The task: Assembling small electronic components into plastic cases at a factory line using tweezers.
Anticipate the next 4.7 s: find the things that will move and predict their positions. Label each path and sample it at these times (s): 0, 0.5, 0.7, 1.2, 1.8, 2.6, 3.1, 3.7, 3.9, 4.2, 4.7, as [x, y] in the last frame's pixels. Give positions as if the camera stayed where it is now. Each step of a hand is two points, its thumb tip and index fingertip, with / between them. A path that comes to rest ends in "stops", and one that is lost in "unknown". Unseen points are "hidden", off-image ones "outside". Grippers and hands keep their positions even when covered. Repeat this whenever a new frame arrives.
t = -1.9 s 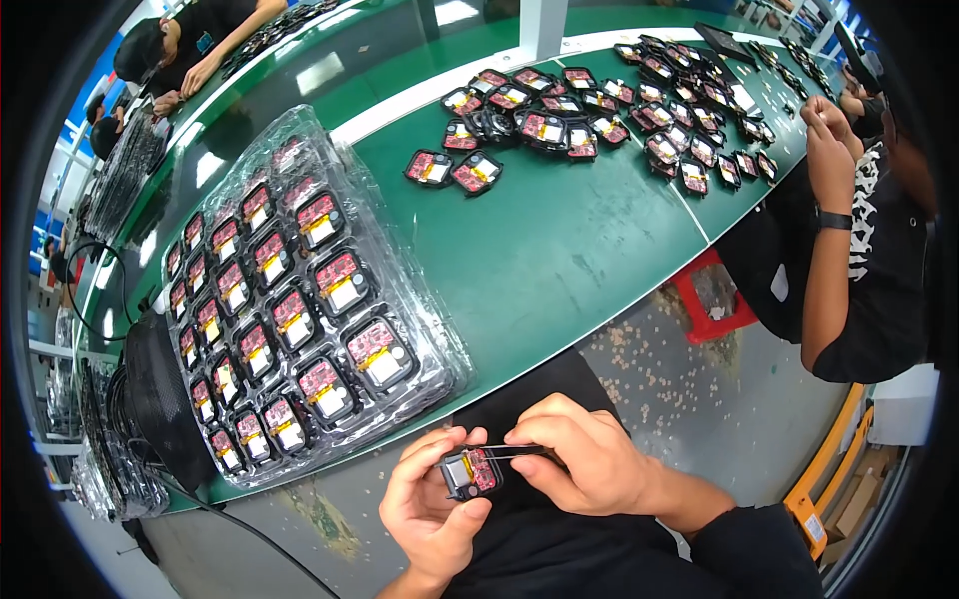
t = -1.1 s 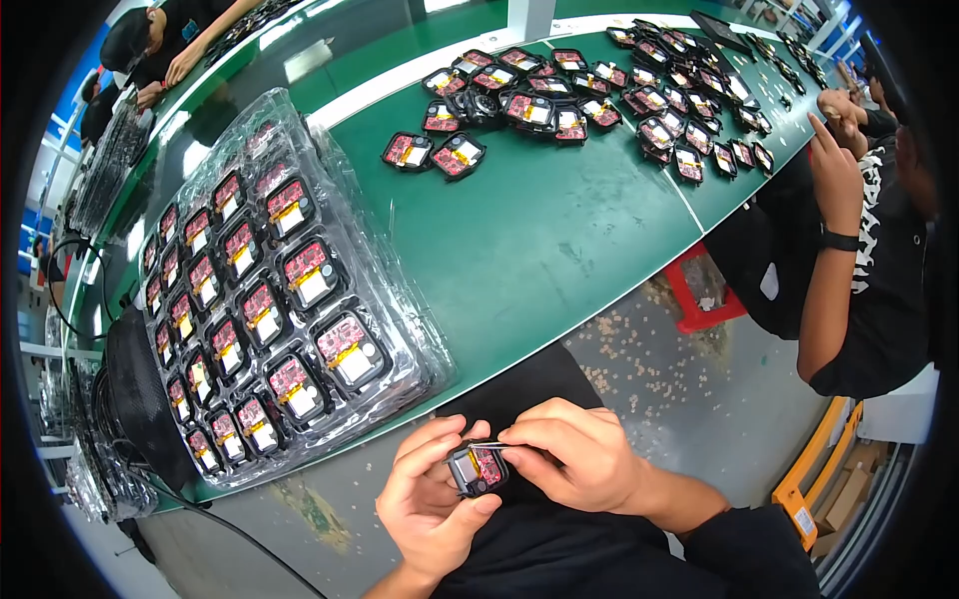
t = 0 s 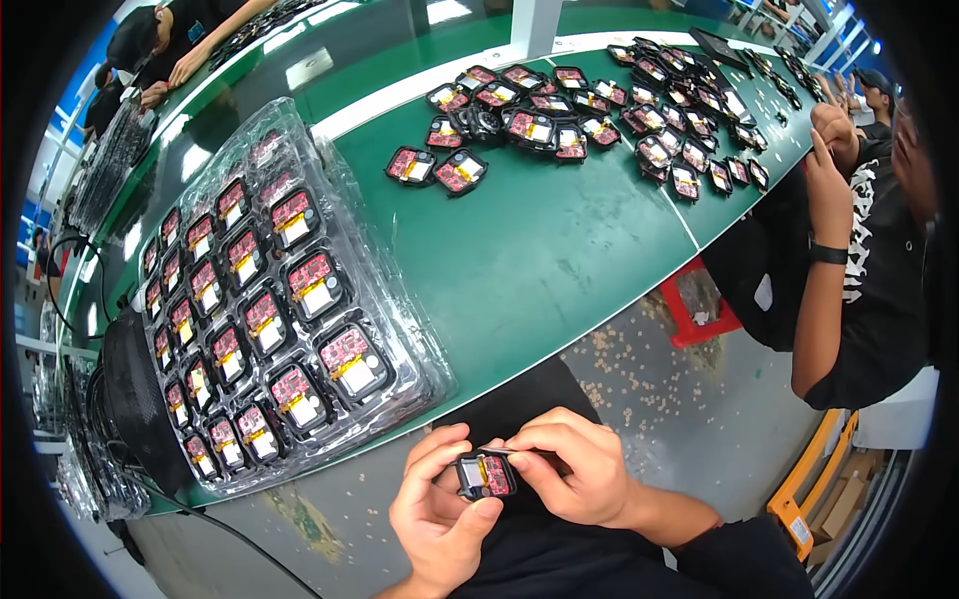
metal tweezers: [506, 452] [513, 455] [512, 457] [513, 452] [509, 455] [508, 454] [510, 453] [516, 446] [583, 331] [526, 253] [537, 260]
black case with red circuit board: [485, 475] [494, 476] [491, 477] [487, 473] [490, 475] [486, 473] [493, 471] [468, 506] [373, 522] [184, 234] [210, 194]
left hand: [501, 500]/[460, 439] [510, 501]/[472, 441] [506, 502]/[470, 443] [493, 495]/[465, 439] [498, 497]/[471, 442] [499, 497]/[468, 441] [507, 495]/[474, 440] [489, 541]/[442, 469] [426, 573]/[323, 480] [203, 242]/[167, 231] [203, 206]/[206, 198]
right hand: [508, 454]/[514, 439] [517, 458]/[521, 445] [516, 458]/[519, 446] [515, 456]/[518, 441] [521, 459]/[520, 446] [515, 457]/[517, 445] [515, 457]/[521, 446] [528, 440]/[530, 426] [564, 332]/[572, 312] [527, 257]/[528, 241] [534, 260]/[539, 245]

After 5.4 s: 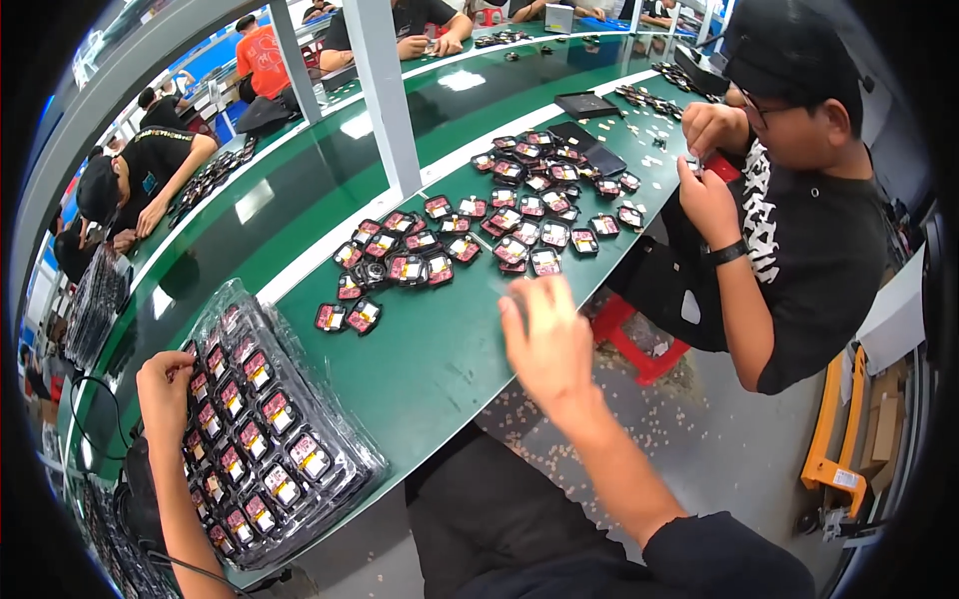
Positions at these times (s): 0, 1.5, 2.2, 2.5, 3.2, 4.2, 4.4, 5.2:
metal tweezers: [517, 304] [433, 513] [439, 513] [438, 514] [445, 510] [428, 369] [419, 369] [414, 366]
black case with red circuit board: [192, 356] [171, 376] stops
black case with red circuit board: [545, 265] [426, 534] [431, 534] [425, 532] [424, 538] [248, 335] stops
left hand: [185, 369]/[185, 359] [417, 553]/[392, 512] [434, 554]/[400, 510] [435, 550]/[399, 509] [441, 565]/[397, 523] [248, 345]/[248, 333] stops
right hand: [506, 306]/[518, 290] [449, 515]/[438, 497] [451, 516]/[444, 503] [453, 515]/[446, 502] [453, 509]/[444, 495] [424, 367]/[425, 359] stops

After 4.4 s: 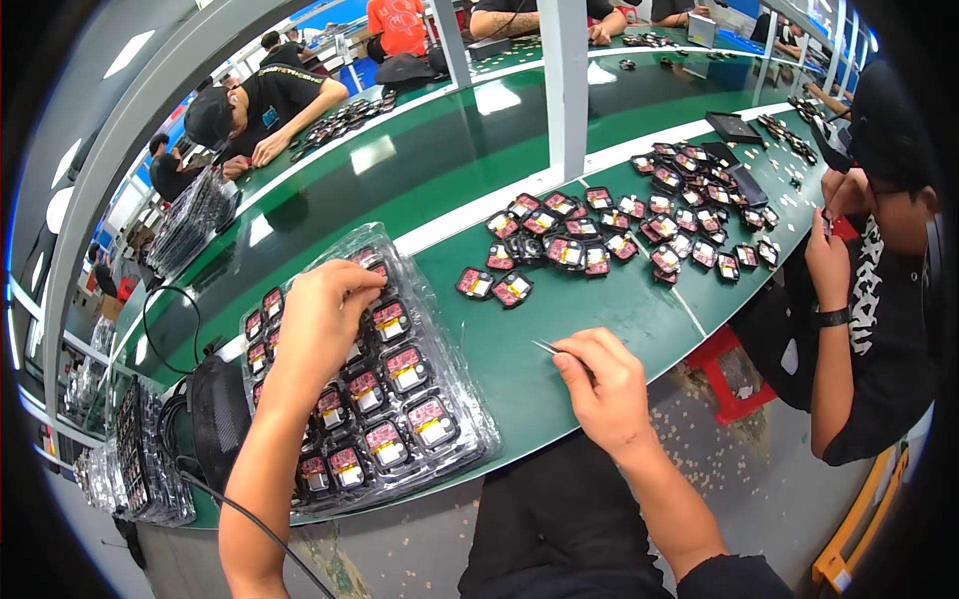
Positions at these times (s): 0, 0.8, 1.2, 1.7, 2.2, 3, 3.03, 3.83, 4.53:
metal tweezers: [557, 353] [554, 349] [559, 344] [507, 319] [508, 329] stops
black case with red circuit board: [512, 289] [512, 289] [512, 289] [510, 289] [513, 306] [512, 309] [514, 308] [509, 309] [512, 318]
left hand: [372, 291]/[375, 279] [378, 289]/[377, 283] [383, 291]/[386, 281] [326, 277]/[330, 257] [279, 305]/[283, 290] [332, 299]/[336, 276] [350, 297]/[353, 275] [373, 289]/[371, 264] [373, 288]/[371, 263]
right hand: [558, 355]/[561, 346] [556, 352]/[559, 346] [560, 344]/[560, 340] [510, 327]/[519, 300] [515, 337]/[517, 312] [511, 339]/[518, 319] [511, 338]/[519, 318] [512, 336]/[518, 318] [514, 336]/[526, 334]

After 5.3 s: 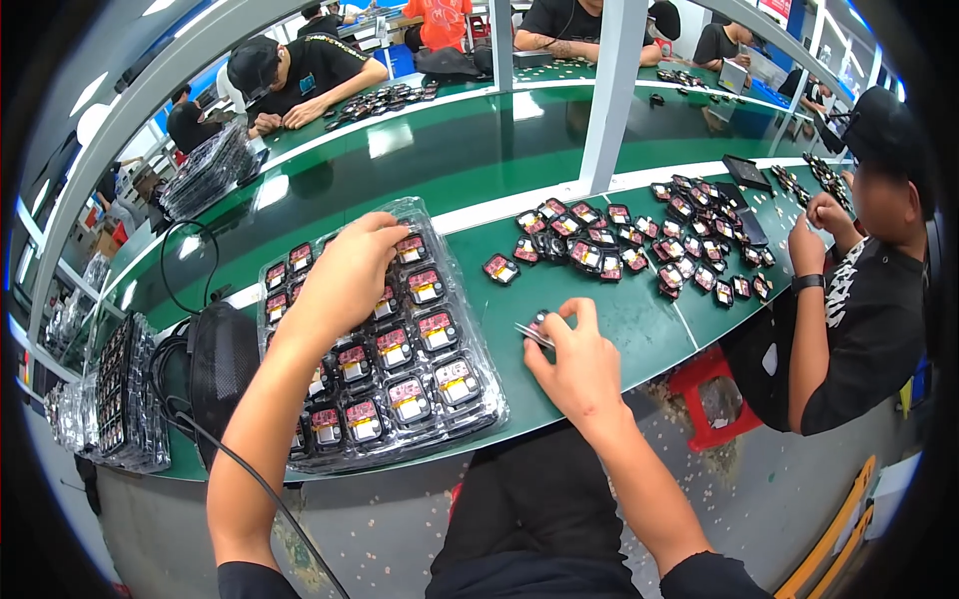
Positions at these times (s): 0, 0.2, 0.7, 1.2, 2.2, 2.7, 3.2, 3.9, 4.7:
metal tweezers: [536, 337] [569, 370] [581, 484] [587, 469] [568, 461] [571, 459] [579, 452] [600, 358] [601, 360]
black case with red circuit board: [541, 329] [574, 362] [550, 461] [531, 478] [554, 470] [559, 461] [543, 490] [353, 232] [367, 226]
black case with red circuit board: hidden hidden hidden [648, 331] [648, 331] [648, 331] [648, 331] [600, 332] [604, 332]
left hand: [391, 253]/[402, 235] [419, 332]/[447, 304] [539, 477]/[543, 434] [533, 510]/[520, 448] [559, 499]/[541, 442] [562, 480]/[543, 433] [547, 522]/[517, 456] [361, 237]/[345, 218] [363, 230]/[365, 223]
right hand: [533, 339]/[546, 330] [559, 376]/[576, 358] [543, 491]/[561, 444] [559, 502]/[583, 450] [581, 467]/[585, 454] [579, 466]/[584, 451] [594, 455]/[598, 443] [590, 345]/[608, 327] [591, 347]/[608, 329]

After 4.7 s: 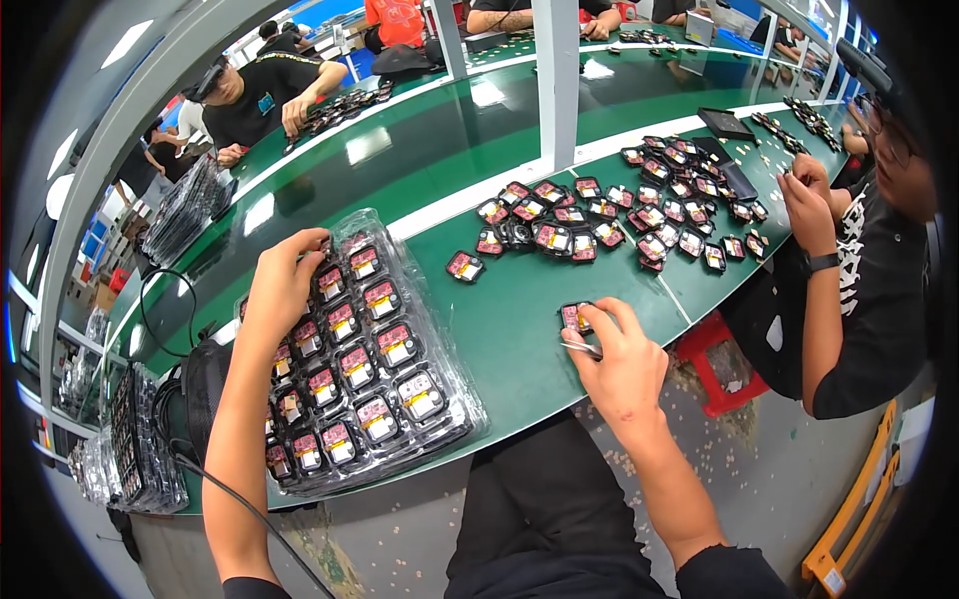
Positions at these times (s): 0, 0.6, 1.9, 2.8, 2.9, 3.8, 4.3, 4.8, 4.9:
metal tweezers: [581, 347] [583, 346] [619, 452] [545, 466] stops
black case with red circuit board: [578, 319] [577, 319] [585, 410] [521, 473] stops
left hand: [319, 251]/[321, 244] [323, 256]/[325, 241] [539, 509]/[542, 481] [514, 505]/[507, 448] [520, 509]/[510, 450] [527, 508]/[515, 450] [527, 513]/[510, 458] [528, 504]/[510, 451] [525, 503]/[510, 452]
right hand: [569, 335]/[585, 313] [568, 334]/[584, 314] [568, 439]/[590, 395] [572, 479]/[554, 452] [576, 484]/[556, 456] [570, 476]/[554, 459] [573, 486]/[551, 467] stops

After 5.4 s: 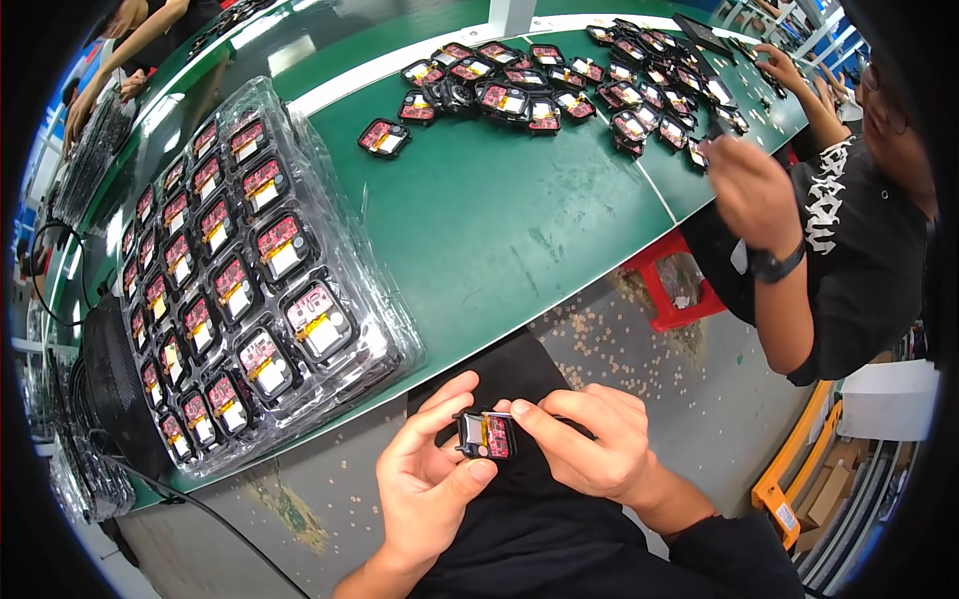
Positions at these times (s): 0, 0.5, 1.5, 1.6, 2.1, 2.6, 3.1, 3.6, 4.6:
metal tweezers: [506, 415] [498, 419] [507, 416] [506, 412] [562, 394] [576, 189] [565, 185] [588, 186] [584, 197]
black case with red circuit board: [487, 436] [481, 441] [489, 435] [490, 431] [453, 475] [183, 136] [228, 120] [243, 108] [218, 109]
black case with red circuit board: hidden [593, 163] [593, 163] [593, 163] [593, 163] [586, 169] [573, 169] [592, 172] [590, 175]
left hand: [492, 464]/[463, 393] [495, 474]/[457, 398] [503, 464]/[464, 393] [504, 462]/[465, 391] [478, 522]/[404, 432] [226, 144]/[204, 133] [240, 126]/[250, 111] [257, 119]/[267, 112] [200, 469]/[180, 426]
right hand: [541, 427]/[516, 405] [522, 426]/[508, 408] [518, 426]/[513, 408] [516, 425]/[511, 408] [552, 387]/[546, 363] [566, 193]/[592, 166] [565, 195]/[586, 168] [588, 191]/[602, 167] [583, 204]/[599, 175]

